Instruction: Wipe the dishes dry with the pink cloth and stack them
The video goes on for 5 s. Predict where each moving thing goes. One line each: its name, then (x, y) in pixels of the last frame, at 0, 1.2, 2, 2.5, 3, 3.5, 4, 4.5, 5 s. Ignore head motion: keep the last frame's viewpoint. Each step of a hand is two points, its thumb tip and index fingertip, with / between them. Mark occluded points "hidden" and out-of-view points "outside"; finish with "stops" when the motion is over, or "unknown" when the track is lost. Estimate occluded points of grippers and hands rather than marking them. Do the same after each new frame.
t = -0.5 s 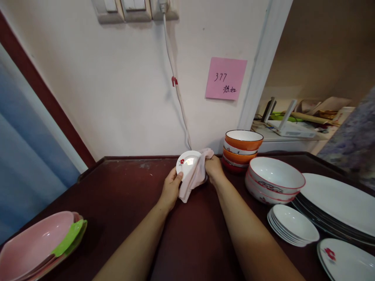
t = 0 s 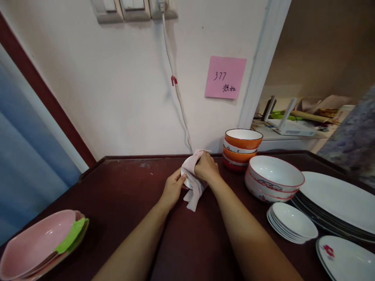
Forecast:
small white plate with red flowers: (192, 172) (180, 163) (177, 164) (184, 174) (184, 169) (180, 166) (176, 166) (176, 165) (190, 182)
pink cloth: (194, 177) (193, 184) (188, 183) (196, 171) (200, 159) (195, 160) (176, 164) (191, 166) (195, 160)
left hand: (187, 174)/(189, 166) (180, 172)/(171, 165) (180, 171)/(177, 164) (178, 171)/(176, 167) (174, 167)/(176, 164) (176, 168)/(175, 165) (176, 170)/(178, 168) (175, 168)/(172, 164) (185, 174)/(188, 170)
right hand: (194, 162)/(197, 156) (191, 165)/(189, 164) (187, 165)/(186, 161) (190, 161)/(191, 165) (193, 158)/(193, 155) (190, 160)/(189, 158) (164, 176)/(158, 165) (186, 164)/(183, 164) (191, 163)/(187, 159)

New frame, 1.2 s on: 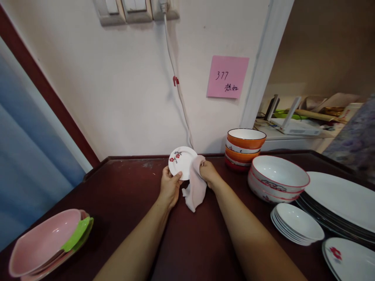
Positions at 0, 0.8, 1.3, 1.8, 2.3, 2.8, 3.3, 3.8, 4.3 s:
small white plate with red flowers: (183, 163) (180, 164) (186, 174) (186, 169) (182, 166) (178, 166) (179, 165) (193, 182) (179, 167)
pink cloth: (196, 184) (191, 182) (198, 171) (203, 159) (198, 159) (178, 164) (194, 166) (198, 160) (194, 161)
left hand: (182, 172)/(174, 165) (182, 170)/(180, 164) (180, 171)/(179, 167) (177, 167)/(179, 164) (178, 168)/(178, 165) (178, 170)/(180, 168) (177, 168)/(175, 163) (188, 174)/(190, 170) (176, 167)/(175, 162)
right hand: (194, 165)/(191, 163) (189, 165)/(189, 161) (193, 161)/(193, 165) (195, 158)/(195, 155) (193, 160)/(191, 158) (167, 175)/(161, 165) (189, 164)/(185, 164) (193, 162)/(190, 159) (188, 165)/(184, 164)

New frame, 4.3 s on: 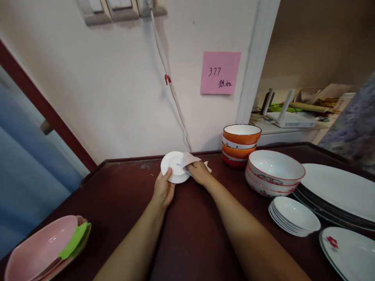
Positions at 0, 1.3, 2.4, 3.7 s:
pink cloth: (191, 160) (177, 168) hidden (191, 174)
left hand: (173, 167)/(171, 162) (165, 166)/(175, 164) (163, 165)/(172, 162) (173, 167)/(169, 163)
right hand: (185, 165)/(181, 164) (170, 180)/(168, 166) unknown

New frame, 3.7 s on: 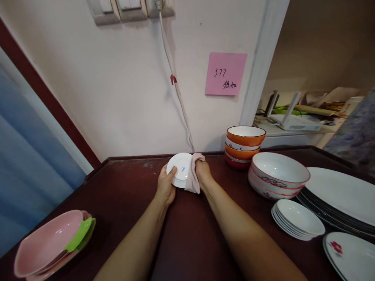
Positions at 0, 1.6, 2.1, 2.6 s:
pink cloth: (194, 173) hidden (187, 178) (187, 180)

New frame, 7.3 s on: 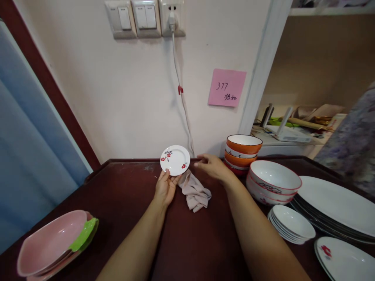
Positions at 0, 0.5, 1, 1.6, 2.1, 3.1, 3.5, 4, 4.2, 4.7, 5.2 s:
small white plate with red flowers: (175, 160) (189, 162) (279, 217) outside outside (362, 275) stops
pink peach-shaped dish with green leaf: (54, 240) (54, 240) (54, 240) (54, 240) (54, 240) (54, 240) (54, 240) (48, 253) (45, 254) (157, 162) (173, 170)
left hand: (170, 168)/(170, 163) (179, 171)/(183, 166) (186, 170)/(192, 167) (187, 169)/(192, 167) (187, 169)/(192, 167) (185, 176)/(189, 174) (184, 177)/(188, 178) (184, 179)/(188, 180) (185, 179)/(188, 179) (165, 171)/(178, 173) (161, 167)/(173, 165)
right hand: (195, 166)/(196, 158) (201, 159)/(201, 162) (326, 222)/(319, 228) outside outside (219, 263)/(206, 249) (71, 277)/(68, 263) (65, 264)/(63, 267) (57, 264)/(57, 266) (163, 166)/(162, 167) (188, 164)/(184, 163)

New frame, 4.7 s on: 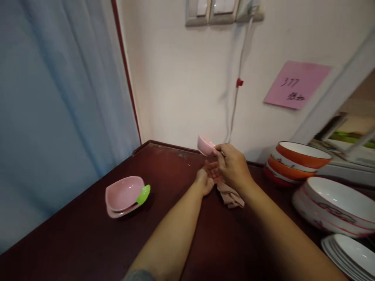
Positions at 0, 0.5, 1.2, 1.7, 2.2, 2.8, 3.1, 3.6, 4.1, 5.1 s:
pink cloth: (231, 195) (231, 195) (250, 169) (230, 160) (228, 163) (230, 184) (229, 187) (235, 185) (236, 179) (238, 186)
pink peach-shaped dish with green leaf: (207, 147) (212, 159) (212, 159) (213, 159) (213, 160) (215, 162) (218, 167) (219, 178) (218, 174) (219, 173)
left hand: (205, 158)/(217, 163) (202, 154)/(213, 155) (204, 153)/(214, 153) (210, 153)/(222, 155) (212, 153)/(223, 155) (212, 154)/(222, 154) (217, 156)/(228, 160) (223, 162)/(225, 164) (221, 159)/(230, 163) (217, 156)/(232, 164)
right hand: (215, 152)/(211, 153) (234, 157)/(228, 155) (268, 152)/(258, 152) (212, 173)/(214, 162) (210, 175)/(211, 164) (229, 166)/(227, 160) (229, 167)/(228, 166) (230, 165)/(228, 165) (236, 162)/(231, 158) (235, 164)/(232, 162)

